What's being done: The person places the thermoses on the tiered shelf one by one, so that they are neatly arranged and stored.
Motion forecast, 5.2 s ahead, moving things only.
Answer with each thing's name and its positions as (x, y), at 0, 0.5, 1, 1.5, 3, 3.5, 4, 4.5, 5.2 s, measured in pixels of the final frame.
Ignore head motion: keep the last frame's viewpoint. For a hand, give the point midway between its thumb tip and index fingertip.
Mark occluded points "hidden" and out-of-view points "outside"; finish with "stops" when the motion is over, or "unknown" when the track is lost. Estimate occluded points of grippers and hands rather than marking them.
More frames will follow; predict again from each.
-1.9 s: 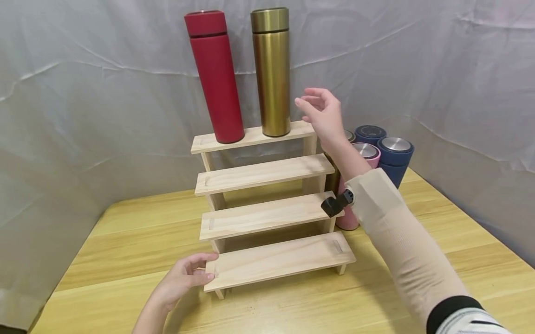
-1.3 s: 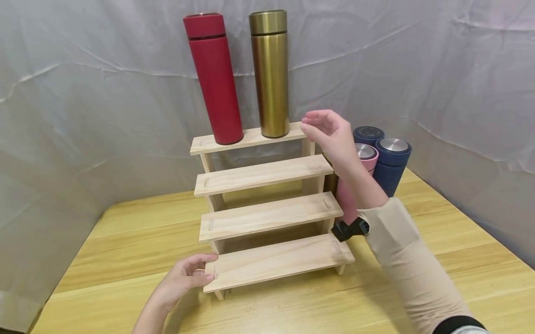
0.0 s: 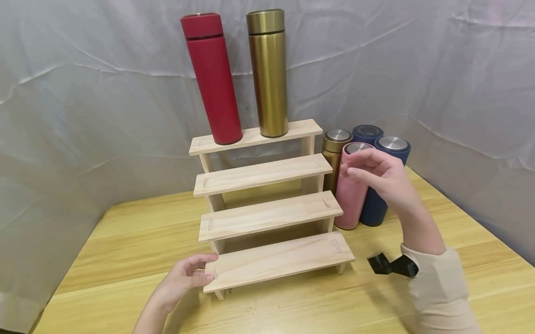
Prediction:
blue thermos with silver top: (382, 183) (382, 183) (382, 183) (382, 183) (382, 180) (382, 180) (383, 181) (387, 181) (397, 178)
right hand: (349, 167) (366, 166) (387, 159) (394, 159) (387, 171) (386, 172) (386, 171) (393, 172) (401, 168)

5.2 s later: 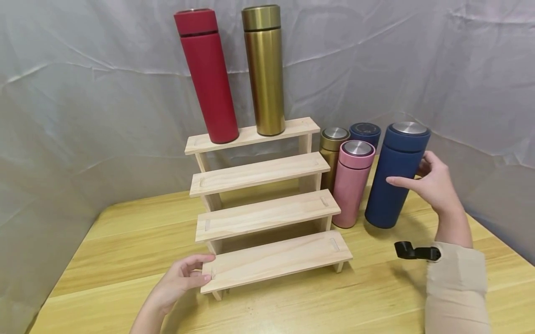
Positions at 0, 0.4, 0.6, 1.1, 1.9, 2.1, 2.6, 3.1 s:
blue thermos with silver top: (395, 176) (398, 173) (402, 172) (397, 170) (373, 161) (366, 159) (343, 150) (319, 140)
right hand: (399, 166) (403, 163) (407, 161) (403, 159) (377, 149) (370, 145) (345, 138) (321, 125)

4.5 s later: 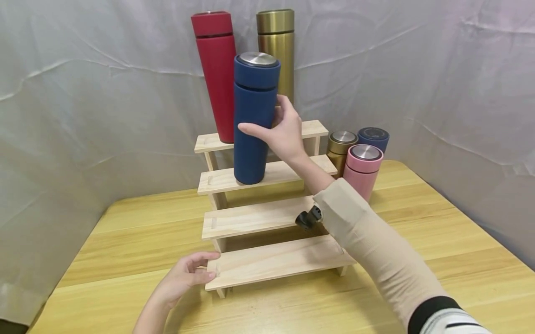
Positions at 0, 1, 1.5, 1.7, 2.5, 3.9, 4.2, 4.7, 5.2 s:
blue thermos with silver top: (253, 120) (236, 121) (228, 124) stops
right hand: (256, 111) (237, 112) (233, 111) (233, 110) (244, 114) (283, 144) (294, 152) (309, 161) (324, 168)

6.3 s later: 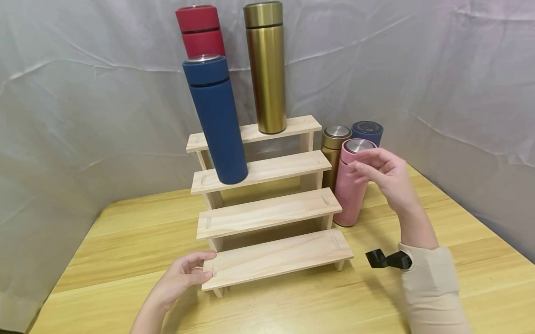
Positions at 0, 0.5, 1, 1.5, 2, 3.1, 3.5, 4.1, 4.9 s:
pink thermos: (351, 185) (351, 185) (351, 185) (351, 185) (351, 185) (352, 184) (354, 184) (358, 176) (364, 160)
right hand: (357, 161) (372, 163) (382, 166) (373, 171) (362, 174) (355, 180) (357, 180) (361, 172) (367, 159)

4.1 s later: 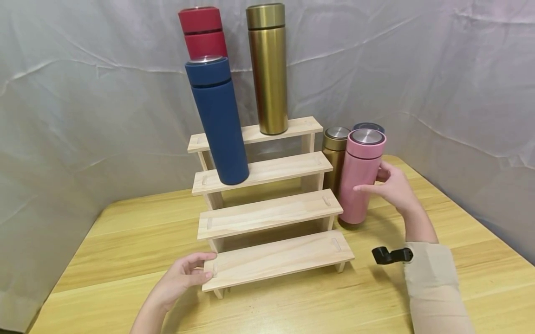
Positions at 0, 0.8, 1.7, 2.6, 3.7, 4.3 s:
pink thermos: (359, 177) (366, 162) (367, 142) (332, 115) (290, 114) (281, 115)
right hand: (362, 174) (368, 161) (368, 140) (333, 115) (290, 110) (284, 109)

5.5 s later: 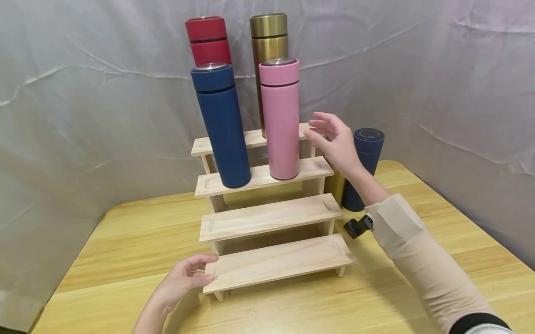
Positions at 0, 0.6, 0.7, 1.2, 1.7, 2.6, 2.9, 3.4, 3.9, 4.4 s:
navy thermos with dark top: (362, 168) (362, 168) (362, 168) (362, 168) (362, 168) (354, 171) (351, 171) (355, 174) (359, 171) (359, 165)
right hand: (312, 124) (347, 135) (355, 138) (381, 146) (381, 155) (371, 171) (368, 172) (369, 174) (373, 172) (376, 169)

